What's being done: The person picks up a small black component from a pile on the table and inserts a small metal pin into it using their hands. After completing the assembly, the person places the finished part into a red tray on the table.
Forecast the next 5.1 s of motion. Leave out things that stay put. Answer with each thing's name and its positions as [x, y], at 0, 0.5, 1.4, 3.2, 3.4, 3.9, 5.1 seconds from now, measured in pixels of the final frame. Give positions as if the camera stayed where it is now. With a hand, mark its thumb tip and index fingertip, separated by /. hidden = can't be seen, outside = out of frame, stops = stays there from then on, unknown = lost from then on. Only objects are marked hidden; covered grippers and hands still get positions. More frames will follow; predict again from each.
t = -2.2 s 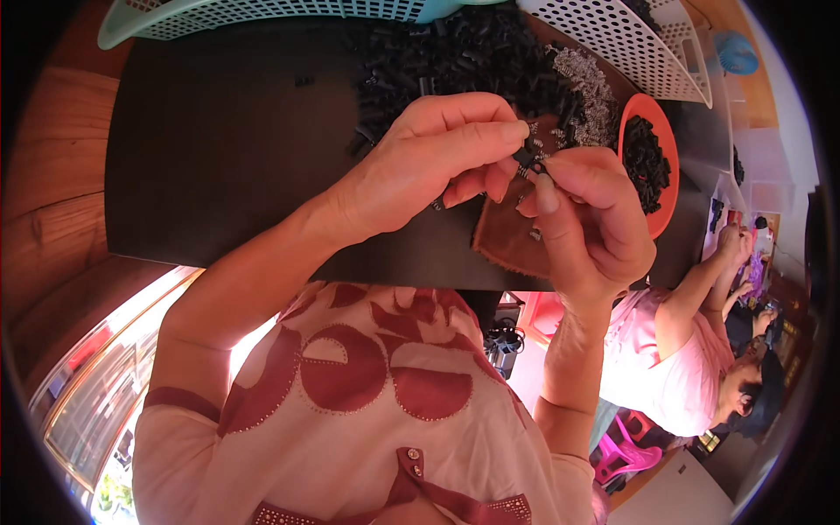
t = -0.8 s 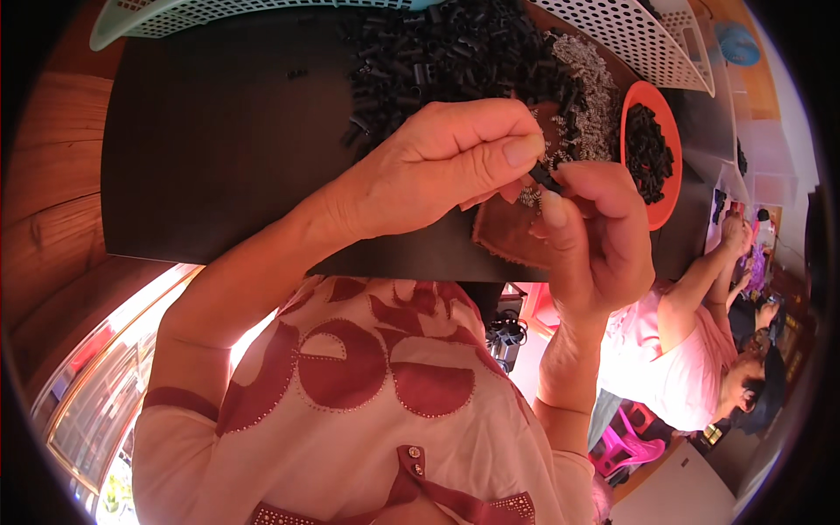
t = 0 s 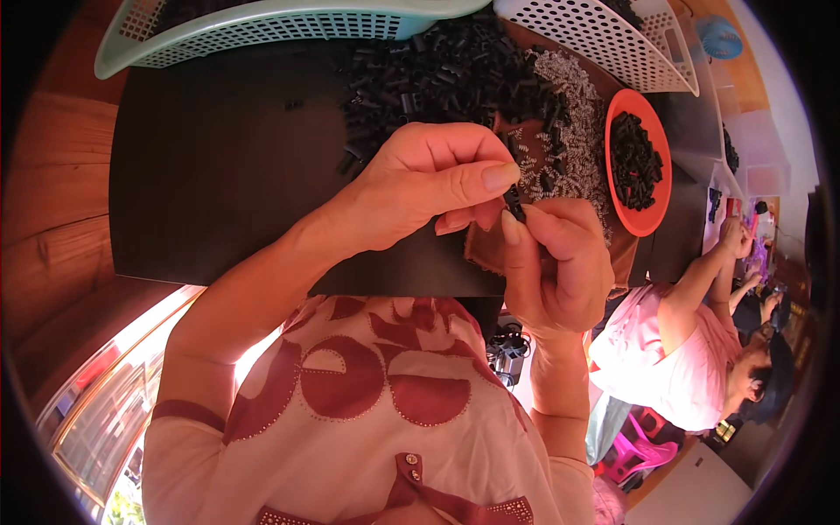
small black plastic component: [513, 202] [519, 199] [508, 229] hidden hidden hidden hidden
small black plastic component: hidden hidden hidden [518, 148] [507, 167] [485, 111] hidden
left hand: [504, 165]/[509, 186] [511, 162]/[507, 183] [514, 194]/[489, 224] [473, 92]/[474, 140] [512, 139]/[494, 169] [467, 83]/[485, 94] unknown
right hand: [502, 213]/[528, 207] [507, 213]/[540, 167] [481, 228]/[516, 219] [513, 161]/[517, 135] [503, 174]/[504, 150] [522, 178]/[512, 163] [538, 165]/[531, 150]

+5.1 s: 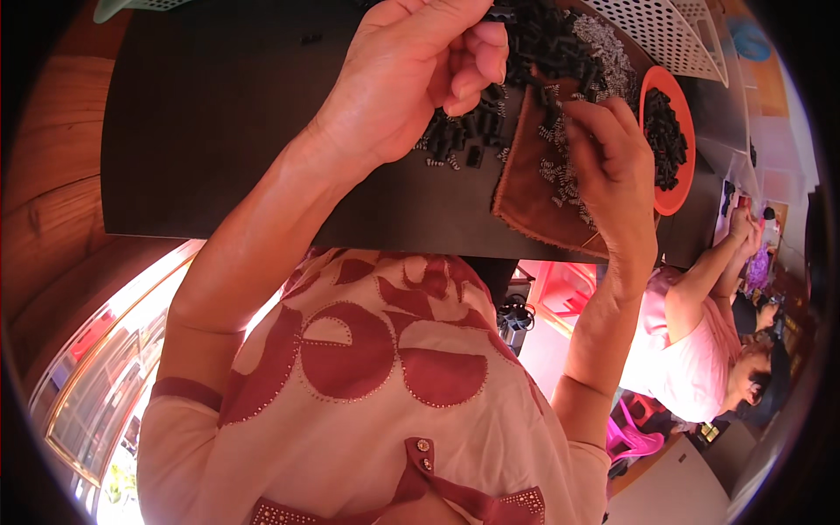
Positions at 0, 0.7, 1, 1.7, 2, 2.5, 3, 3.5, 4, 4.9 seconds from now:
right hand: [576, 124]/[569, 107] [533, 92]/[531, 80] [573, 79]/[569, 63] [544, 71]/[554, 36] [534, 60]/[526, 37] [580, 101]/[587, 83] [562, 115]/[568, 109] [495, 186]/[509, 175] [535, 147]/[536, 124] [459, 133]/[454, 112]

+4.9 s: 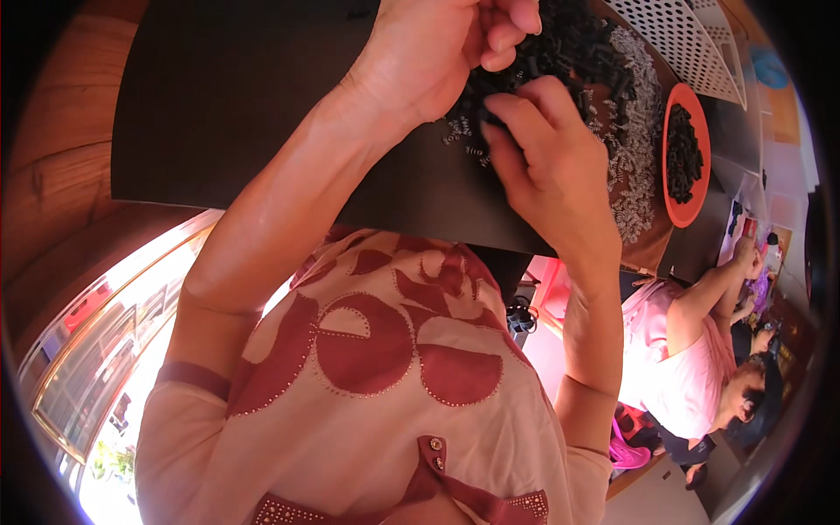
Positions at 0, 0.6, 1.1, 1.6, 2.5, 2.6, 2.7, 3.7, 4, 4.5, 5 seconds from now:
small black plastic component: hidden hidden hidden [578, 51] [594, 93] [594, 95] [594, 99] [594, 119] [596, 150] [598, 138] [589, 136]
small black plastic insert: hidden hidden [489, 109] [597, 94] [601, 116] [601, 118] [600, 121] hidden hidden hidden hidden
left hand: outside outside outside [564, 8]/[571, 49] [592, 45]/[588, 90] [594, 47]/[587, 93] [596, 53]/[587, 99] [608, 71]/[584, 122] [616, 106]/[581, 149] [617, 84]/[580, 143] [613, 78]/[586, 139]
right hand: [499, 126]/[497, 104] [511, 127]/[506, 111] [499, 119]/[507, 114] [595, 107]/[607, 98] [598, 127]/[613, 114] [596, 128]/[613, 116] [592, 131]/[612, 120] [585, 132]/[607, 134] [582, 158]/[610, 156] [573, 156]/[610, 143] [559, 151]/[592, 96]

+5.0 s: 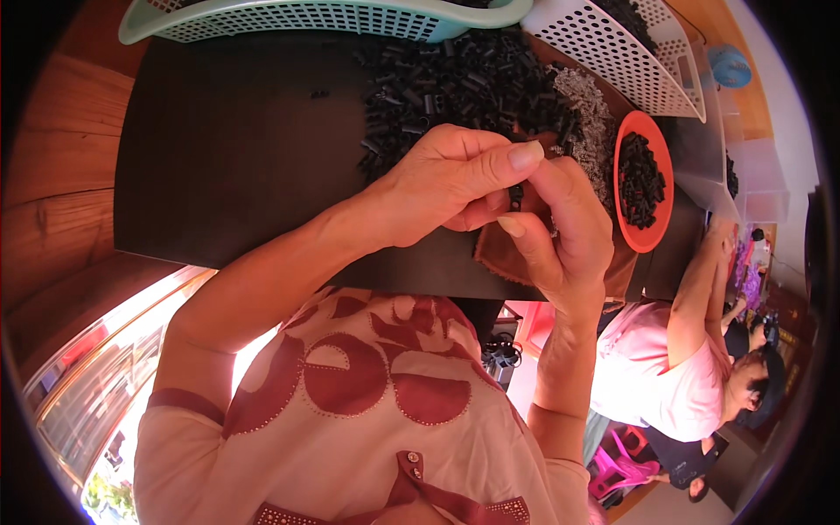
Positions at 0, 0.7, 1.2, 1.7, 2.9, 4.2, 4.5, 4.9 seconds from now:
small black plastic component: hidden hidden hidden hidden [511, 175] [530, 182] [532, 170] [522, 167]
left hand: [534, 138]/[517, 194] [538, 154]/[517, 191] [533, 163]/[517, 195] [535, 166]/[516, 199] [404, 28]/[429, 97] [530, 176]/[518, 181] [522, 146]/[522, 169] [516, 148]/[517, 173]
right hand: [490, 211]/[516, 158] [484, 204]/[519, 160] [466, 217]/[512, 192] [472, 215]/[517, 201] [519, 183]/[522, 162] [525, 191]/[540, 152] [530, 192]/[549, 172] [577, 186]/[584, 176]

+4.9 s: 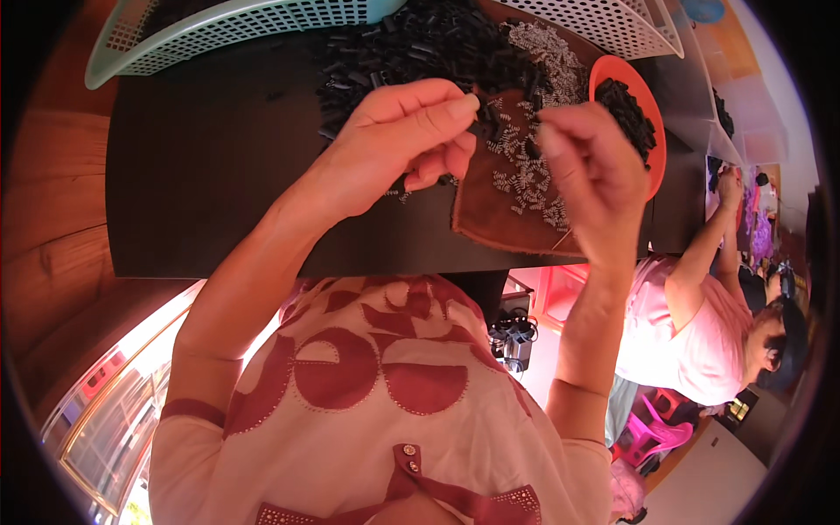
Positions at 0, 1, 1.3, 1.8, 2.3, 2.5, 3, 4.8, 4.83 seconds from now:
small black plastic component: [478, 123] [469, 115] [466, 111] stops
left hand: [466, 105]/[475, 132] [452, 89]/[462, 118] [451, 86]/[463, 109] stops
right hand: [545, 135]/[549, 122] [540, 120]/[536, 110] [533, 119]/[538, 115] [546, 110]/[547, 103] [552, 108]/[553, 105] [549, 111]/[550, 110] [543, 104]/[551, 112] [525, 119]/[521, 108] [523, 117]/[520, 109]

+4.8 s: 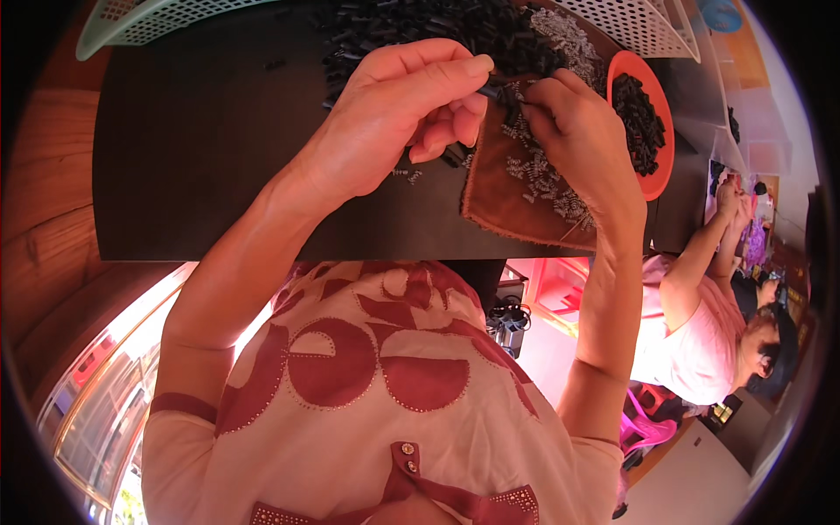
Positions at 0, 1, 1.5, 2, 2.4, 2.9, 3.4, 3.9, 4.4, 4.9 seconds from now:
small black plastic component: [490, 89] [491, 88] [499, 96] [503, 98] [482, 55] [466, 38] [450, 22] [433, 6] [483, 80] [501, 106]
small metal spring pin: hidden hidden [522, 110] [515, 91] hidden hidden hidden hidden hidden hidden
small black plastic insert: hidden hidden hidden hidden hidden hidden [419, 122] [450, 112] [532, 111] [527, 122]
left hand: [477, 61]/[488, 88] [478, 59]/[485, 88] [485, 67]/[489, 97] [493, 72]/[497, 108] [462, 41]/[474, 86] outside/[383, 7] outside outside/[408, 16] [470, 46]/[473, 80] [489, 73]/[496, 104]
right hand: [540, 104]/[537, 95] [548, 120]/[541, 107] [538, 117]/[539, 113] [520, 110]/[526, 115] [501, 85]/[499, 93] [473, 123]/[469, 113] [438, 125]/[446, 122] [455, 121]/[461, 109] [537, 126]/[541, 103] [536, 134]/[547, 122]

